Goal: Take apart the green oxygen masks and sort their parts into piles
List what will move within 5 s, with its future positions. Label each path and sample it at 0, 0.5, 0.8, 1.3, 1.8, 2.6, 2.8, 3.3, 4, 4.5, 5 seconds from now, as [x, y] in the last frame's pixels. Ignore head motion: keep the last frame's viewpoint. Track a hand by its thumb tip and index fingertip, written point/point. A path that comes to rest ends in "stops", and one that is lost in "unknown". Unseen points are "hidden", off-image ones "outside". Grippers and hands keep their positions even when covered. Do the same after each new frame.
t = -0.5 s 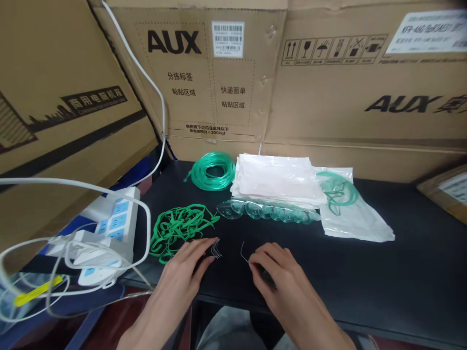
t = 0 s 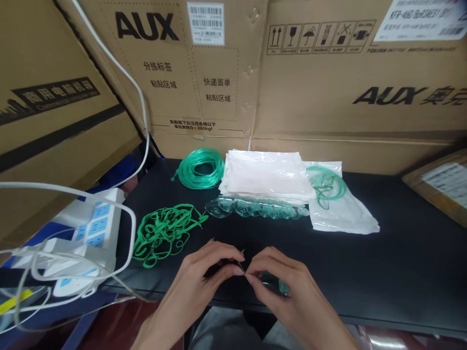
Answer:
clear green oxygen mask: [276, 282] [276, 282] [274, 277] [265, 274] [262, 276] [259, 260] [263, 264] [269, 269] stops
curved metal nose clip: [242, 267] [246, 261] [245, 261] [250, 268] [251, 270] [250, 252] [258, 257] [262, 265] [263, 268] [267, 268] [268, 270]
left hand: [238, 266]/[244, 262] [246, 270]/[250, 245] [244, 270]/[249, 248] [245, 280]/[256, 252] [247, 282]/[258, 253] [249, 260]/[255, 256] [254, 267]/[259, 262] [259, 271]/[262, 281] [256, 272]/[262, 276] [262, 275]/[265, 275] [260, 274]/[264, 280]
right hand: [253, 275]/[248, 284] [257, 272]/[252, 282] [266, 277]/[256, 263] [266, 280]/[255, 256] [264, 289]/[254, 261] [265, 268]/[258, 247] [266, 261]/[261, 252] [263, 269]/[265, 268] [264, 272]/[261, 276] [269, 276]/[269, 279] [269, 278]/[266, 277]

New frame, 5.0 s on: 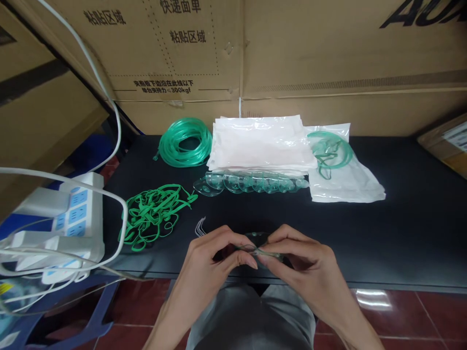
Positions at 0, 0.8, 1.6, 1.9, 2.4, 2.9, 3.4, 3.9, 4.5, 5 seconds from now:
clear green oxygen mask: [258, 248] [263, 256] [262, 255] [262, 252] [259, 254] [260, 252] [259, 256] [255, 257] [257, 255] [259, 250]
curved metal nose clip: [257, 253] [263, 260] [262, 259] [263, 258] [259, 262] [260, 259] [260, 261] [255, 263] [257, 260] [260, 248]
left hand: [251, 252]/[254, 259] [264, 269]/[260, 263] [257, 256]/[263, 258] [254, 246]/[260, 258] [251, 248]/[253, 263] [257, 255]/[259, 260] [261, 259]/[259, 264] [260, 257]/[256, 268] [259, 255]/[254, 264] [255, 248]/[256, 251]
right hand: [260, 258]/[255, 258] [268, 273]/[269, 260] [266, 259]/[269, 259] [268, 260]/[270, 260] [263, 262]/[266, 264] [264, 259]/[265, 261] [263, 259]/[264, 262] [258, 261]/[259, 265] [265, 246]/[260, 263] [265, 240]/[261, 239]

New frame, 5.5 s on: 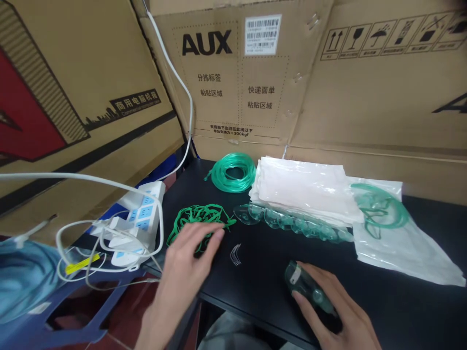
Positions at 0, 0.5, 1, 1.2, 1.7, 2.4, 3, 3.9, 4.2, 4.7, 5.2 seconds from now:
clear green oxygen mask: [306, 286] [302, 284] [321, 287] [366, 293] [354, 282] stops
curved metal nose clip: [296, 275] [291, 273] [309, 274] [352, 278] [338, 269] stops
green elastic strap: hidden hidden [273, 225] [303, 294] [287, 291] [280, 273] [284, 275] [280, 283] [282, 279] [280, 276] [282, 280]
left hand: [223, 235]/[227, 229] [210, 215]/[211, 214] [260, 237]/[268, 236] [283, 288]/[292, 287] [261, 283]/[270, 274] [268, 280]/[278, 271] [275, 283]/[282, 280] [260, 276]/[268, 276] [263, 274]/[266, 278] [270, 281]/[275, 284] [273, 286]/[281, 288]
right hand: [299, 293]/[296, 267] [296, 290]/[294, 266] [314, 292]/[312, 267] [352, 296]/[349, 271] [329, 311]/[317, 293] [290, 290]/[278, 280] [296, 283]/[289, 279] [300, 272]/[296, 268] [306, 271]/[299, 262] [286, 285]/[280, 283] [288, 288]/[282, 281]

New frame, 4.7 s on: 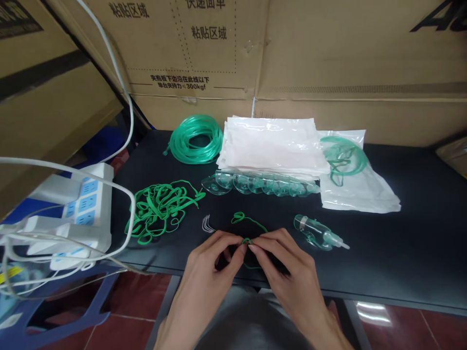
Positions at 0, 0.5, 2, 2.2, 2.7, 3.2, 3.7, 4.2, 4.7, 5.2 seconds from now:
clear green oxygen mask: [316, 232] [316, 232] [321, 229] [286, 235] [276, 238] [275, 239] [268, 242] [263, 235] stops
curved metal nose clip: [303, 223] [303, 223] [312, 223] [280, 225] [270, 226] [268, 228] [263, 230] [261, 227] [265, 230] [270, 233]
green elastic strap: [250, 240] [252, 243] [270, 245] [265, 247] [262, 251] [262, 252] [254, 256] [257, 262] [265, 252] [277, 251]
left hand: [241, 247]/[246, 248] [244, 251]/[252, 250] [253, 245]/[256, 250] [253, 246]/[257, 251] [255, 248]/[258, 252] [255, 249]/[259, 252] [259, 252]/[266, 258] [260, 249]/[267, 257] [261, 256]/[268, 252] [260, 257]/[266, 254]
right hand: [255, 247]/[249, 248] [257, 250]/[250, 245] [331, 245]/[322, 220] [293, 246]/[287, 223] [281, 247]/[275, 223] [280, 249]/[274, 225] [274, 253]/[267, 225] [273, 252]/[262, 253] [279, 252]/[269, 257] [301, 248]/[294, 253]

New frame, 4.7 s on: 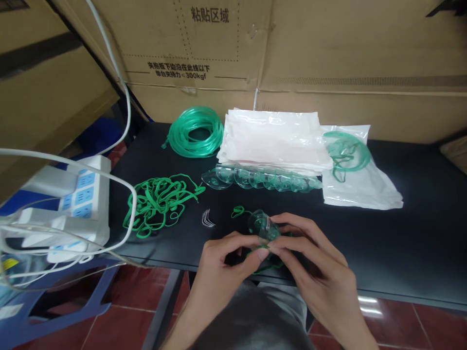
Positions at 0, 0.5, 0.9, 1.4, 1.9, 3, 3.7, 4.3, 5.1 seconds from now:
clear green oxygen mask: [263, 229] [265, 231] [263, 233] [271, 236] [272, 243] [285, 232] [284, 237] [283, 246] [279, 244]
curved metal nose clip: [266, 225] [271, 228] [267, 230] [278, 234] [277, 242] hidden hidden hidden hidden
green elastic strap: [266, 247] [279, 246] [280, 246] [272, 255] [264, 262] [277, 252] [276, 257] [269, 239] [272, 237]
left hand: [262, 250]/[269, 246] [261, 252]/[267, 249] [256, 252]/[263, 249] [269, 260]/[275, 253] [232, 216]/[241, 207] [254, 222]/[258, 220] [260, 229]/[263, 235] [266, 234]/[265, 232] [279, 250]/[280, 233]
right hand: [280, 247]/[271, 252] [303, 243]/[296, 248] [330, 234]/[330, 236] [276, 252]/[284, 215] [272, 253]/[270, 236] [290, 241]/[286, 220] [287, 250]/[287, 225] [291, 239]/[280, 232] [283, 235]/[281, 238]

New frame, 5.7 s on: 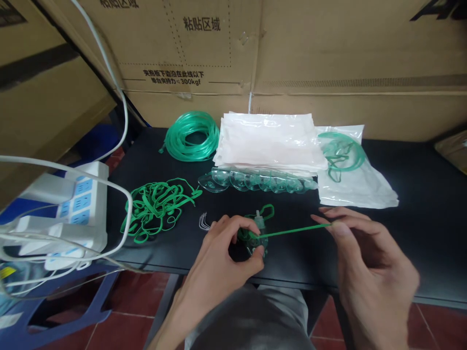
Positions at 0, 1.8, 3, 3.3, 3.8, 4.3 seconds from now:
clear green oxygen mask: [255, 239] [313, 234] stops
left hand: [253, 248]/[257, 237] [306, 194]/[313, 194] [193, 218]/[197, 216] [201, 148]/[196, 145] [200, 132]/[197, 137] [202, 133]/[200, 136]
right hand: [329, 226]/[330, 228] [178, 347]/[174, 322] [334, 232]/[332, 213] [328, 234]/[326, 208] [323, 199]/[309, 184] [190, 110]/[197, 106]

